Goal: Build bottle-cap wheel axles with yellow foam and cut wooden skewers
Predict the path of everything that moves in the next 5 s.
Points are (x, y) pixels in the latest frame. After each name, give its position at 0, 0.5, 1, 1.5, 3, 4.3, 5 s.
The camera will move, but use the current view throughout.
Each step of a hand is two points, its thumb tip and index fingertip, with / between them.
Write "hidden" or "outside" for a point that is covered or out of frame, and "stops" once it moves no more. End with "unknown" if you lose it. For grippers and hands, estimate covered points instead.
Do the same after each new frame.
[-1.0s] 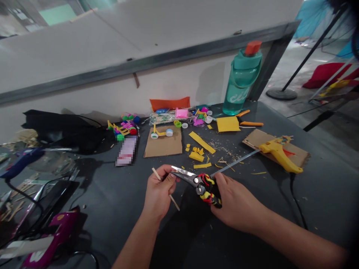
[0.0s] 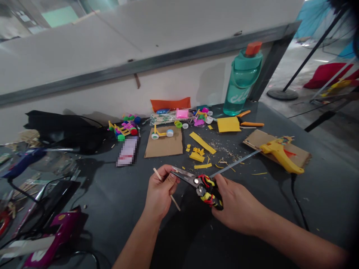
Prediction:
red, yellow and black tin snips: (205, 189) (206, 189) (205, 190) (205, 192) stops
right hand: (217, 203)/(215, 191) (217, 203)/(215, 193) (216, 203)/(213, 188) (216, 207)/(215, 195) (216, 211)/(215, 199) (212, 211)/(211, 197) (209, 211)/(211, 199)

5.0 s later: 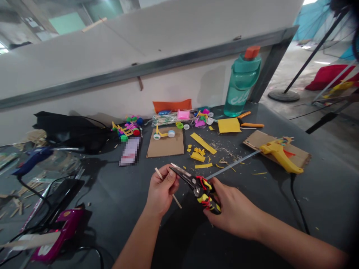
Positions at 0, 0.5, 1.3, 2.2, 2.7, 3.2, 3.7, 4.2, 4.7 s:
red, yellow and black tin snips: (204, 192) (203, 193) (203, 193) (204, 193) (202, 192) (215, 156) (218, 148) (209, 149) (209, 149)
long wooden skewer: (168, 188) (167, 186) (168, 187) (169, 189) (169, 188) (172, 191) (177, 193) (187, 181) (167, 159)
short wooden skewer piece: (177, 174) (177, 174) (177, 173) hidden hidden (176, 165) (186, 163) (200, 151) (172, 128)
left hand: (177, 170)/(177, 177) (179, 172)/(176, 173) (178, 171)/(176, 173) (178, 170)/(178, 178) (174, 170)/(177, 179) (177, 165)/(180, 170) (189, 167)/(188, 162) (196, 151)/(197, 158) (168, 136)/(171, 140)
right hand: (209, 208)/(212, 197) (209, 209)/(210, 194) (208, 209)/(209, 195) (208, 208)/(211, 198) (207, 212)/(211, 198) (224, 169)/(221, 166) (221, 158)/(220, 148) (210, 158)/(206, 151) (174, 133)/(177, 135)

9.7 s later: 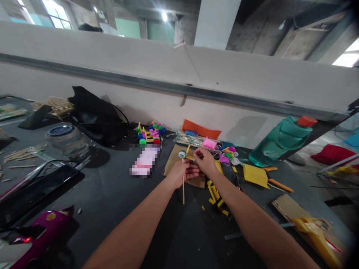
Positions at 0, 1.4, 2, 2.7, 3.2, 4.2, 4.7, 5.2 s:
red, yellow and black tin snips: (238, 184) (238, 184) (238, 184) (238, 184) (238, 184) (242, 194) (249, 192) (262, 213)
long wooden skewer: (183, 182) (184, 181) (183, 182) (183, 185) (205, 214) (204, 212) (221, 223) (248, 248)
short wooden skewer piece: (192, 157) (193, 156) (200, 150) (220, 158) (250, 207) hidden hidden (274, 232)
left hand: (192, 165)/(194, 161) (192, 165)/(194, 162) (192, 164)/(190, 156) (196, 165)/(196, 169) (236, 203)/(231, 212) (232, 193)/(221, 196) (242, 195)/(233, 203) (285, 233)/(264, 239)
right hand: (196, 155)/(195, 155) (196, 156)/(196, 155) (200, 151)/(200, 151) (224, 155)/(225, 157) (248, 211)/(246, 211) (249, 215)/(250, 202) (260, 217)/(262, 197) (290, 227)/(251, 208)

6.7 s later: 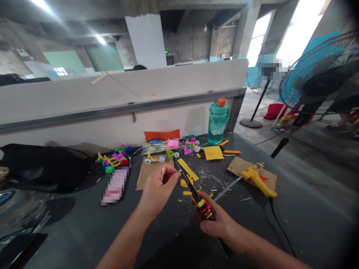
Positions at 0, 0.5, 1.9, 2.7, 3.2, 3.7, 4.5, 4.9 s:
long wooden skewer: (162, 179) (163, 177) (166, 177) (167, 178) (168, 177) (168, 177) (171, 179) (173, 179)
left hand: (178, 174)/(175, 178) (177, 175)/(175, 180) (177, 174)/(175, 182) (179, 173)/(177, 182) (179, 175)/(176, 183) (180, 176)/(178, 183) (180, 178)/(180, 184) (182, 179)/(181, 185)
right hand: (203, 229)/(191, 195) (204, 229)/(191, 197) (204, 229)/(191, 201) (205, 228)/(191, 200) (207, 229)/(191, 204) (207, 231)/(193, 206) (206, 231)/(191, 205) (203, 231)/(191, 203)

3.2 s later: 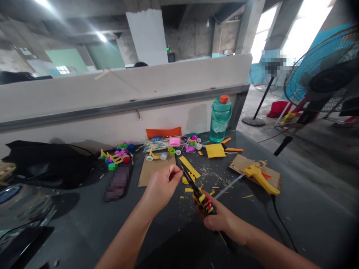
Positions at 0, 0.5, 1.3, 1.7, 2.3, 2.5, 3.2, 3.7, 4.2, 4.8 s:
red, yellow and black tin snips: (205, 203) (206, 203) (205, 202) (204, 202) (206, 203) (206, 205) (204, 199) (202, 196) (201, 197) (201, 199)
long wooden skewer: (169, 173) (170, 173) (173, 175) (175, 176) (175, 177) (175, 177) (168, 191) stops
left hand: (181, 172)/(178, 180) (182, 172)/(179, 179) (182, 174)/(182, 180) (184, 176)/(183, 181) (185, 177)/(184, 182) (185, 177)/(185, 182) (185, 169)/(185, 172) (185, 172)/(185, 173) (186, 171)/(184, 177) (185, 174)/(183, 177)
right hand: (208, 225)/(193, 200) (209, 227)/(195, 202) (207, 226)/(193, 201) (205, 226)/(192, 199) (210, 226)/(195, 197) (207, 224)/(194, 197) (200, 217)/(196, 191) (203, 209)/(204, 189) (203, 209)/(203, 193) (201, 213)/(202, 193)

